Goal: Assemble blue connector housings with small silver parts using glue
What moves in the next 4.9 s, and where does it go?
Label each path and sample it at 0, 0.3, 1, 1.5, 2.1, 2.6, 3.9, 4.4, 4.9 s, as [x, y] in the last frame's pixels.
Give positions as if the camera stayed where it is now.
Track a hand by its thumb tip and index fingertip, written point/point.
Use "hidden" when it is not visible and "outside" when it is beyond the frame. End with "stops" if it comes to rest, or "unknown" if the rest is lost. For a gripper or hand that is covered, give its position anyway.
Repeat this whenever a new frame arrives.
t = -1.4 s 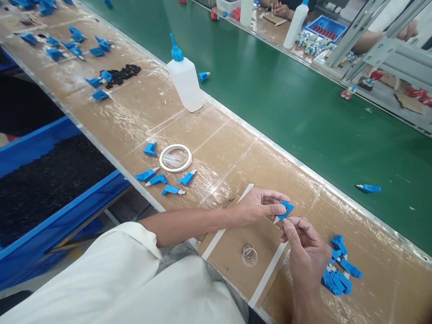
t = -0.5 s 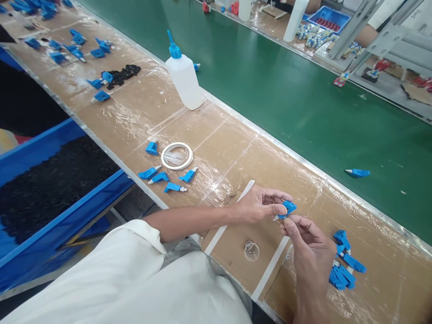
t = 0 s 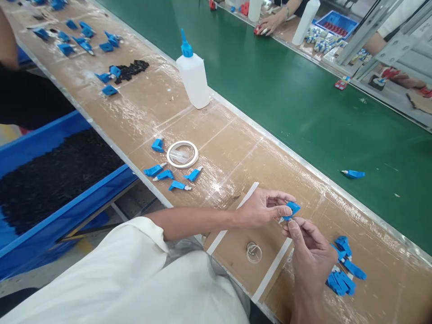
blue connector housing: [291, 210] [296, 214] [306, 226] [293, 223] [298, 239] [301, 266] [225, 103] stops
blue connector housing: [354, 174] [354, 174] [354, 174] [354, 174] [354, 174] [354, 174] hidden [379, 263] hidden
left hand: [299, 213]/[296, 202] [301, 216]/[298, 205] [301, 221]/[297, 209] [302, 220]/[298, 211] [314, 231]/[300, 213] [318, 241]/[297, 219] [307, 152]/[314, 146] [363, 257]/[368, 258] [362, 206]/[358, 211]
right hand: [291, 222]/[290, 221] [291, 224]/[290, 225] [290, 228]/[289, 227] [288, 227]/[291, 222] [291, 231]/[282, 220] [293, 236]/[282, 225] [323, 256]/[311, 250] [424, 225]/[430, 231] unknown

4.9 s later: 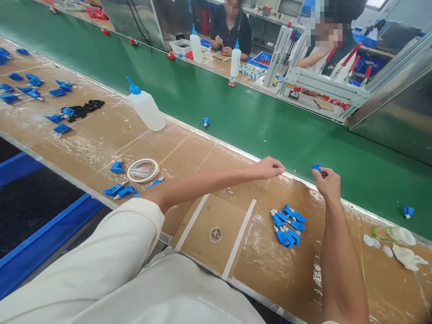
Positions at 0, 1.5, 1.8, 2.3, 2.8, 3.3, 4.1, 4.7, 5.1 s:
blue connector housing: hidden [210, 183] [212, 185] [214, 191] [211, 196] [210, 195] [208, 183] [197, 159] [195, 160]
thin glue applicator stick: [216, 234] [217, 228] [218, 229] [239, 217] [239, 203] [235, 203] [234, 211] [216, 227] [216, 227]
left hand: [284, 171]/[284, 176] [230, 186]/[233, 184] [231, 188]/[234, 186] [231, 196]/[235, 196] [232, 202]/[233, 202] [231, 202]/[233, 203] [227, 188]/[229, 189] [213, 163]/[212, 160] [217, 165]/[216, 163]

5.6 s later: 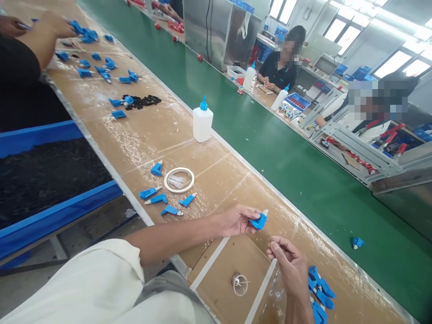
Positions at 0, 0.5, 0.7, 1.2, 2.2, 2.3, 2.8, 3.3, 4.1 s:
blue connector housing: [259, 221] [261, 238] [261, 239] [261, 240] [261, 240] [261, 241] [261, 235] [260, 231] [261, 231]
left hand: [262, 217]/[262, 219] [267, 233]/[263, 237] [267, 234]/[264, 237] [268, 237]/[266, 239] [270, 239]/[265, 241] [269, 238]/[266, 239] [267, 232]/[263, 234] [266, 228]/[262, 230] [267, 228]/[262, 232]
right hand: [273, 243]/[270, 241] [275, 245]/[274, 243] [273, 244]/[272, 243] [268, 242]/[267, 242] [267, 242]/[267, 244] [271, 243]/[270, 244] [277, 244]/[277, 243] [275, 249]/[277, 247] [281, 245]/[278, 242]

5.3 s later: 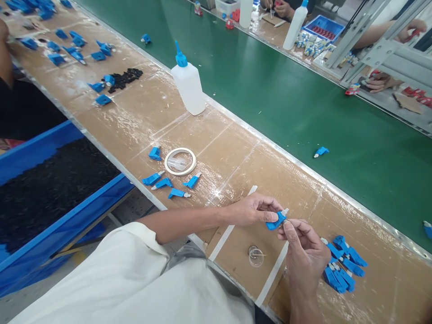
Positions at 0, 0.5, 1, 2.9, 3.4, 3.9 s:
blue connector housing: [275, 221] [275, 221] [276, 229] hidden [267, 111] [267, 111]
blue connector housing: [428, 230] [428, 230] [428, 230] [428, 230] [428, 230] [421, 216]
left hand: [284, 220]/[283, 220] [285, 222]/[281, 221] [285, 228]/[280, 227] [271, 106]/[267, 104] [299, 139]/[295, 131] [368, 200]/[378, 191]

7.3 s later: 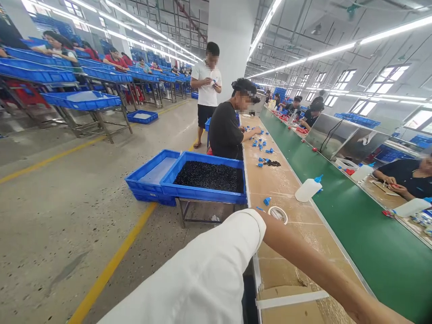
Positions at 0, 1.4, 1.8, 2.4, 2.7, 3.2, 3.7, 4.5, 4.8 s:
blue connector housing: hidden outside outside [372, 313] [367, 316] [361, 294] [350, 250] [348, 267] [349, 277]

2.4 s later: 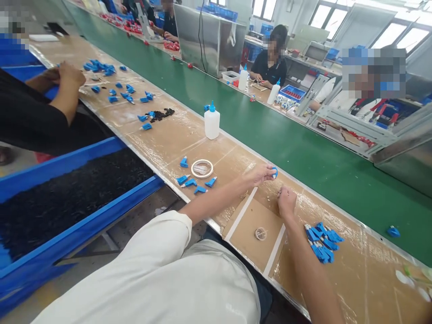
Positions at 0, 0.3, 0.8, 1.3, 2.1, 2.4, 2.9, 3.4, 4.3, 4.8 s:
blue connector housing: [274, 173] [273, 175] [268, 166] [255, 147] [258, 159] [260, 164] [261, 169] [269, 173] [277, 185] [281, 194]
left hand: [280, 171]/[275, 170] [278, 174]/[274, 174] [271, 166]/[268, 165] [257, 145]/[254, 144] [261, 158]/[259, 156] [264, 162]/[261, 161] [265, 167]/[261, 165] [270, 172]/[272, 169] [277, 187]/[278, 181] [277, 191]/[284, 190]

